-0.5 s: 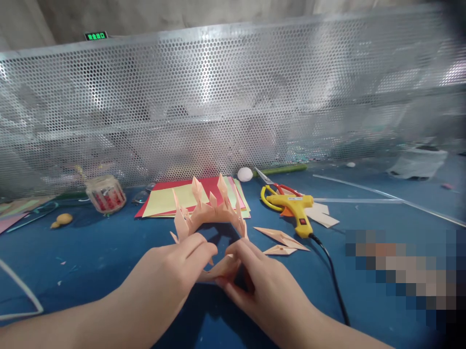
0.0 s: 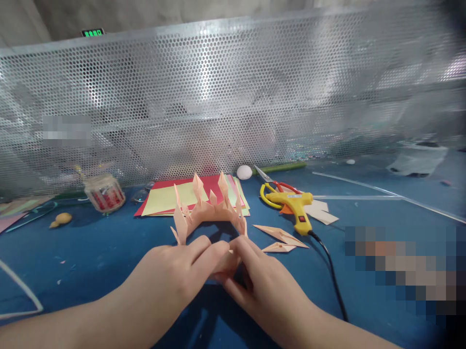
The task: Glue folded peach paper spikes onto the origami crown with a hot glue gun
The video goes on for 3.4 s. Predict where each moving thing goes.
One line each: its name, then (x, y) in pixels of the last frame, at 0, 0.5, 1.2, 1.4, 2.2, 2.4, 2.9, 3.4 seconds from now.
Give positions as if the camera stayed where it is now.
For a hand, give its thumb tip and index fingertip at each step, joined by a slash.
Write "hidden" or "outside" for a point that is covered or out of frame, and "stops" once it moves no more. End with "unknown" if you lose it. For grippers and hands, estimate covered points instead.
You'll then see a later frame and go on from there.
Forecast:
small peach paper spike: hidden hidden (204, 258) (206, 261) (208, 258) (208, 261) (206, 266) (205, 271)
left hand: (193, 254)/(220, 259) (192, 260)/(226, 256) (185, 257)/(204, 240) (192, 262)/(210, 260) (198, 273)/(214, 248) (200, 268)/(217, 252) (202, 265)/(201, 280) (198, 270)/(196, 286)

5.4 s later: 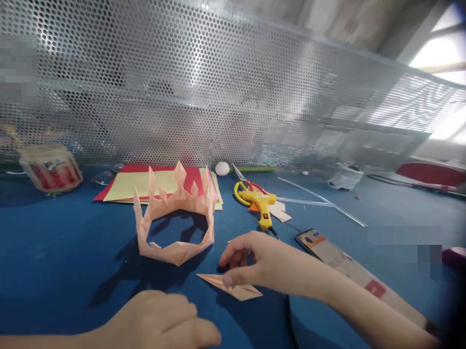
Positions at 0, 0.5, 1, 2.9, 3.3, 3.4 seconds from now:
yellow hot glue gun: (261, 206) (261, 205) (280, 189) (273, 251) (275, 253) hidden
right hand: (222, 282)/(223, 275) (256, 209)/(262, 210) (274, 201)/(275, 202) (278, 257)/(280, 266) (278, 253)/(283, 268) unknown

